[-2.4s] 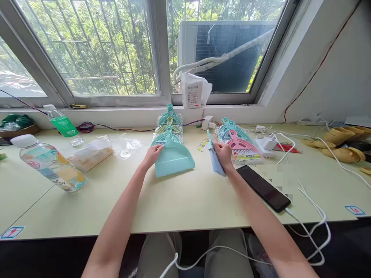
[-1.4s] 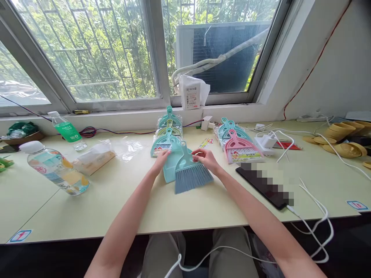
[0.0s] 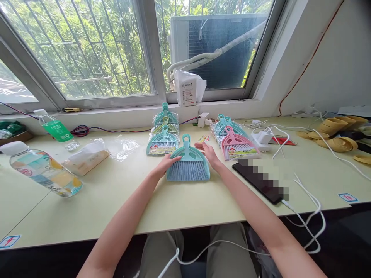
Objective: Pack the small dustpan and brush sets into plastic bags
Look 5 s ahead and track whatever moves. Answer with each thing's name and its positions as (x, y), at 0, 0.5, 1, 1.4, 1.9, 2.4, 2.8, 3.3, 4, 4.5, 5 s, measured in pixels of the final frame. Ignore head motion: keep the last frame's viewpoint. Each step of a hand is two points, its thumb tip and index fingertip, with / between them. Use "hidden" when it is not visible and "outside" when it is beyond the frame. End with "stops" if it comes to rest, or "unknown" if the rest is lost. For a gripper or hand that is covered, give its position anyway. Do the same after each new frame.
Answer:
teal dustpan: (188, 164) (170, 147) (166, 146) (161, 147) (179, 152) (182, 149) (183, 149) (187, 147) (195, 140) (189, 146) (183, 156)
teal hand brush with blue bristles: (188, 163) (171, 146) (167, 146) (162, 145) (178, 147) (180, 145) (180, 144) (184, 143) (193, 137) (186, 142) (179, 154)
colorful paper label: (203, 140) (199, 148) (196, 151) (196, 150) (186, 157) (186, 156) (186, 155) (190, 151) (198, 146) (192, 150) (187, 159)
clear plastic bag: (124, 149) (124, 149) (124, 149) (124, 149) (124, 149) (124, 149) (124, 149) (122, 147) (160, 145) (157, 143) (162, 143)
left hand: (182, 157)/(183, 158) (167, 147)/(163, 143) (163, 147)/(158, 144) (159, 147)/(154, 145) (176, 150)/(174, 147) (180, 154)/(175, 146) (179, 153)/(174, 145) (131, 156)/(131, 152) (147, 149)/(154, 147) (157, 152)/(161, 150) (149, 148)/(151, 147)
right hand: (200, 144)/(194, 145) (199, 152)/(201, 151) (204, 157)/(204, 146) (201, 153)/(202, 147) (193, 151)/(193, 152) (195, 148)/(205, 138) (186, 154)/(188, 152) (192, 152)/(192, 149) (199, 147)/(201, 145) (196, 149)/(195, 146) (191, 157)/(190, 153)

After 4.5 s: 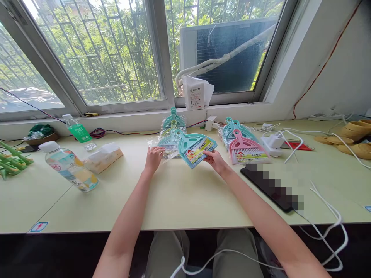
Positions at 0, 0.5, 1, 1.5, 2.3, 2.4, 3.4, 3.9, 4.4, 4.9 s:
teal dustpan: (195, 148) (190, 158) (185, 161) (191, 155) (195, 145) (195, 145) (189, 154) (190, 154) (195, 148) (198, 145)
teal hand brush with blue bristles: (192, 144) (186, 156) (182, 158) (187, 152) (192, 141) (192, 142) (185, 148) (186, 148) (192, 145) (196, 141)
colorful paper label: (199, 151) (194, 160) (189, 164) (191, 158) (197, 150) (197, 151) (195, 155) (194, 155) (198, 152) (201, 150)
clear plastic bag: (165, 144) (170, 144) (170, 139) (178, 139) (190, 137) (190, 138) (180, 145) (180, 145) (187, 141) (191, 139)
left hand: (165, 153)/(168, 152) (158, 149)/(160, 148) (170, 149)/(171, 148) (184, 153)/(184, 154) (182, 149)/(189, 147) (180, 147)/(180, 144) (186, 158)/(192, 156) (188, 160)/(194, 149) (187, 159)/(193, 150) (192, 162)/(194, 153)
right hand: (203, 151)/(202, 148) (198, 159)/(196, 155) (192, 160)/(191, 158) (192, 158)/(192, 155) (199, 151)/(199, 150) (198, 152)/(199, 150) (190, 160)/(190, 157) (190, 160)/(190, 158) (197, 154)/(198, 153) (201, 152)/(203, 152)

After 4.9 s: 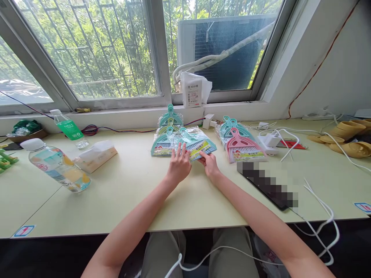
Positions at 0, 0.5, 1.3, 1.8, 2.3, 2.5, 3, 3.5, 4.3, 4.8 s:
teal dustpan: (196, 144) (197, 143) (192, 148) (193, 148) (194, 149) (193, 148) (193, 148) (189, 151) (190, 147) (192, 146)
teal hand brush with blue bristles: (193, 140) (195, 140) (190, 144) (190, 144) (191, 145) (190, 144) (190, 144) (185, 146) (186, 144) (189, 142)
colorful paper label: (199, 149) (200, 148) (193, 153) (194, 153) (194, 153) (196, 151) (196, 151) (193, 153) (196, 149) (194, 151)
clear plastic bag: (188, 137) (190, 137) (186, 140) (187, 140) (187, 140) (187, 140) (187, 141) (180, 144) (186, 143) (190, 141)
left hand: (190, 161)/(192, 151) (188, 156)/(186, 149) (177, 155)/(177, 156) (175, 154)/(178, 151) (178, 157)/(181, 154) (176, 158)/(185, 150) (181, 158)/(189, 153) (183, 158)/(189, 150) (188, 159)/(195, 152) (183, 150)/(176, 145)
right hand: (199, 151)/(200, 150) (200, 150)/(202, 150) (196, 153)/(196, 152) (196, 153)/(196, 151) (197, 153)/(197, 152) (195, 153)/(196, 152) (195, 153)/(195, 151) (191, 155)/(191, 153) (194, 153)/(194, 152) (197, 151)/(197, 150)

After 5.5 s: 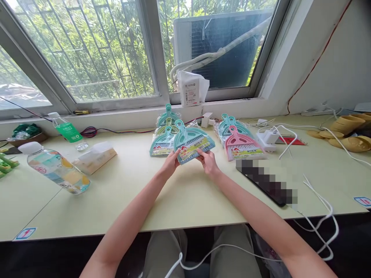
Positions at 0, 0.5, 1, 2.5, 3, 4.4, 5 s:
teal dustpan: (192, 143) (188, 143) hidden (190, 138) (196, 139) (243, 145) (242, 146)
teal hand brush with blue bristles: (191, 139) (187, 140) hidden (190, 135) (196, 136) (243, 141) (242, 143)
colorful paper label: (194, 148) (191, 148) hidden (190, 145) (196, 146) (242, 153) (243, 153)
clear plastic bag: (192, 140) (189, 142) hidden (190, 139) (196, 140) (243, 146) (242, 147)
right hand: (197, 149)/(199, 148) (196, 147)/(195, 148) (200, 149)/(195, 147) (203, 146)/(206, 144) (205, 150)/(206, 144) (249, 155)/(257, 152) (255, 158)/(267, 147)

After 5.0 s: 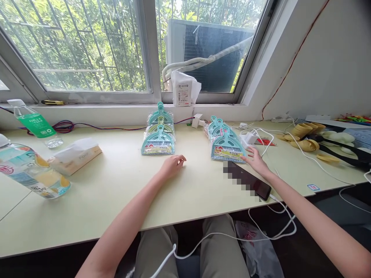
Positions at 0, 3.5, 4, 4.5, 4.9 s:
teal dustpan: (158, 142) (183, 135) stops
teal hand brush with blue bristles: (159, 139) (182, 132) (179, 133) (183, 132) (180, 131)
colorful paper label: (157, 149) (185, 142) stops
clear plastic bag: (158, 144) (183, 137) stops
right hand: (241, 156)/(249, 147) (192, 146)/(192, 142) (190, 147)/(190, 142) (192, 147)/(190, 142) (191, 144)/(190, 139)

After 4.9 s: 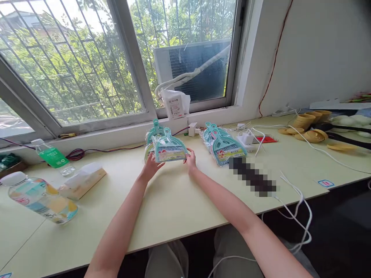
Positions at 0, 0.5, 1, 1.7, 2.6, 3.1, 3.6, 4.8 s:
teal dustpan: (170, 148) (165, 160) (159, 156) (168, 156) (172, 153) (165, 157) (172, 165) (162, 158)
teal hand brush with blue bristles: (169, 144) (163, 157) (157, 153) (166, 153) (169, 150) (166, 157) (172, 164) (181, 158)
colorful paper label: (171, 155) (168, 166) (164, 162) (171, 162) (175, 157) (182, 161) hidden (199, 162)
clear plastic bag: (170, 149) (163, 160) (159, 157) (164, 155) (129, 164) stops
left hand: (154, 151)/(161, 151) (159, 161)/(160, 158) (153, 158)/(152, 156) (154, 157)/(158, 159) (126, 163)/(108, 161) (157, 160)/(158, 158) (161, 159)/(164, 157) (150, 156)/(153, 157)
right hand: (187, 154)/(186, 149) (178, 155)/(176, 148) (167, 166)/(169, 167) (174, 157)/(178, 154) (178, 154)/(181, 152) (183, 155)/(182, 153) (185, 151)/(183, 147) (185, 145)/(181, 152)

